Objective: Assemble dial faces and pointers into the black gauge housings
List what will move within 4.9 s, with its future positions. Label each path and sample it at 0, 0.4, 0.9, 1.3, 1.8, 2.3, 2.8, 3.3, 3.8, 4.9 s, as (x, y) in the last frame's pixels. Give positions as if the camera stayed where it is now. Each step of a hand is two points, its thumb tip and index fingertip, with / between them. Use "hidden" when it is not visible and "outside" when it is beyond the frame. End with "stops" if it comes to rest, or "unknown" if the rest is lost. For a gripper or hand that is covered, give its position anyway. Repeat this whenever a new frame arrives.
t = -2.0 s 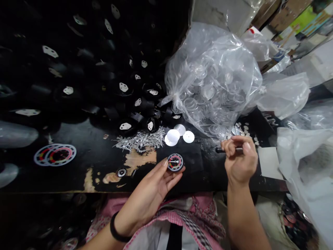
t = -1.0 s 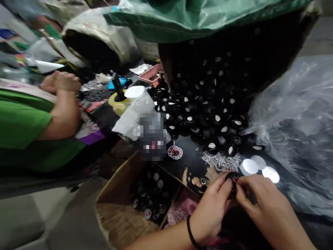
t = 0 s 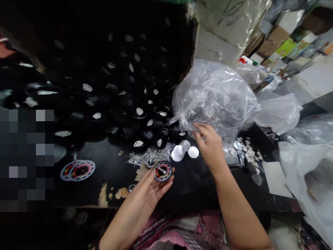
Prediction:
black gauge housing with dial and pointer: (163, 171) (157, 169) (160, 181) (153, 184) (142, 196) hidden hidden hidden hidden hidden
black gauge housing: hidden hidden hidden hidden hidden hidden (131, 149) (154, 184) (156, 173) (142, 172)
clear round plastic cover: (194, 130) (158, 166) (161, 182) (154, 185) (142, 198) hidden hidden hidden hidden hidden
left hand: (156, 167)/(164, 165) (156, 167)/(159, 162) (163, 183)/(164, 163) (155, 184)/(157, 164) (151, 201)/(151, 171) (95, 208)/(99, 183) (140, 154)/(136, 136) (152, 179)/(154, 171) (146, 169)/(156, 166) (125, 170)/(144, 163)
right hand: (191, 132)/(189, 126) (162, 177)/(156, 163) (165, 156)/(164, 172) (154, 160)/(157, 174) (145, 164)/(147, 185) (123, 187)/(126, 197) (147, 175)/(148, 185) (158, 176)/(157, 170) (181, 154)/(178, 144) unknown

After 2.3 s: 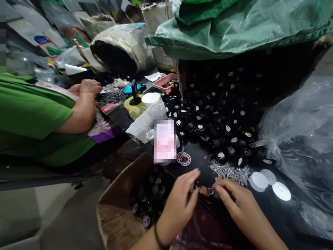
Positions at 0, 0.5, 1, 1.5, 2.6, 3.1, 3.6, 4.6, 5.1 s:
black gauge housing: hidden (219, 156) (237, 198) (235, 188) (231, 180) (238, 190) (246, 191) (215, 189) (221, 181)
round dial face with white back: (260, 181) (260, 181) (260, 181) (261, 177) hidden (256, 196) (249, 193) (215, 189) (220, 180)
left hand: (194, 188)/(198, 172) (225, 163)/(224, 147) (236, 192)/(233, 184) (228, 179)/(235, 181) (222, 172)/(229, 173) (231, 183)/(233, 175) (246, 190)/(243, 181) (220, 191)/(215, 182) (222, 181)/(226, 180)
right hand: (218, 185)/(216, 195) (235, 186)/(232, 195) (244, 193)/(239, 186) (261, 182)/(258, 169) unknown

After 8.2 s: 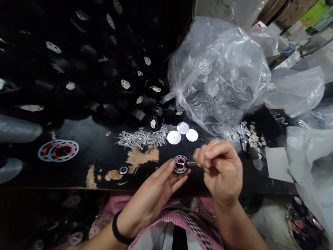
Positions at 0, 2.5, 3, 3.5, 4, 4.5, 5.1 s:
black gauge housing: (180, 165) hidden hidden (17, 156) (71, 145) (86, 146) (91, 149)
round dial face with white back: (180, 165) hidden hidden (17, 156) (70, 144) (86, 144) (91, 149)
silver pointer needle: (180, 164) hidden hidden (13, 157) hidden hidden (90, 149)

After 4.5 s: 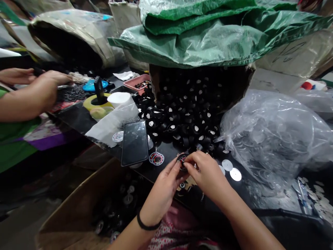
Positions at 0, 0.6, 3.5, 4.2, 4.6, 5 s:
black gauge housing: (183, 161) (184, 163) (202, 178) (208, 187) (201, 180) hidden
round dial face with white back: (183, 160) (184, 163) (202, 179) hidden hidden hidden
left hand: (182, 161)/(184, 155) (175, 163)/(180, 163) (200, 187)/(201, 172) (208, 185)/(210, 172) (200, 187)/(199, 175) (171, 164)/(177, 152)
right hand: (188, 163)/(185, 164) (185, 175)/(179, 171) unknown

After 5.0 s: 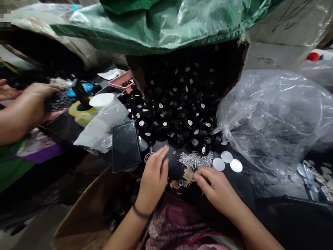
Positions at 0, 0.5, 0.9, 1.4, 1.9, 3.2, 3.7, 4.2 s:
black gauge housing: hidden (179, 152) (199, 181) (199, 181) (196, 171) (209, 180) (199, 184) (174, 169)
round dial face with white back: (219, 165) (219, 165) (219, 165) (218, 162) (215, 167) (212, 181) (201, 183) (175, 169)
left hand: (165, 164)/(170, 150) (176, 152)/(177, 148) (192, 173)/(199, 169) (193, 173)/(202, 172) (189, 166)/(199, 163) (206, 179)/(208, 171) (202, 184)/(199, 175) (179, 169)/(175, 162)
right hand: (195, 175)/(195, 185) (198, 174)/(195, 169) (205, 179)/(205, 179) (219, 167)/(219, 160) (220, 169)/(215, 165) (212, 174)/(217, 177) (210, 193)/(204, 186) (211, 186)/(203, 187)

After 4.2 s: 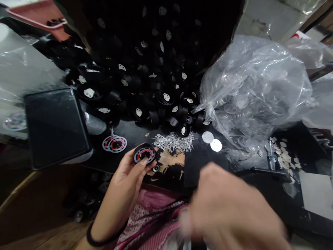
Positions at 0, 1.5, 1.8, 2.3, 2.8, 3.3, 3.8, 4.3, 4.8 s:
black rod-shaped hand tool: (270, 172) (270, 172) (270, 172) (270, 172) (271, 166) (225, 174) (228, 174) (268, 168) (269, 169)
black gauge housing: (145, 155) (183, 157) (184, 159) (182, 164) (203, 170) (207, 171) (206, 171) (207, 172) (206, 166)
round dial face with white back: (145, 156) (184, 157) (186, 161) (186, 167) (208, 170) (210, 171) (208, 171) (211, 172) (212, 167)
silver pointer needle: hidden (187, 160) (187, 162) (185, 168) (203, 169) (206, 170) (206, 170) (207, 171) (206, 166)
left hand: (152, 154)/(147, 147) (185, 158)/(182, 148) (186, 162)/(184, 152) (186, 169)/(184, 158) (199, 163)/(200, 166) (206, 166)/(209, 168) (206, 168)/(207, 167) (206, 167)/(206, 166) (205, 162)/(204, 157)
right hand: (192, 172)/(181, 174) (190, 160)/(188, 163) (191, 162)/(190, 167) (187, 167)/(191, 176) (281, 163)/(277, 157) (225, 169)/(220, 180) (234, 183)/(228, 202) (278, 164)/(275, 164) (224, 171)/(218, 169)

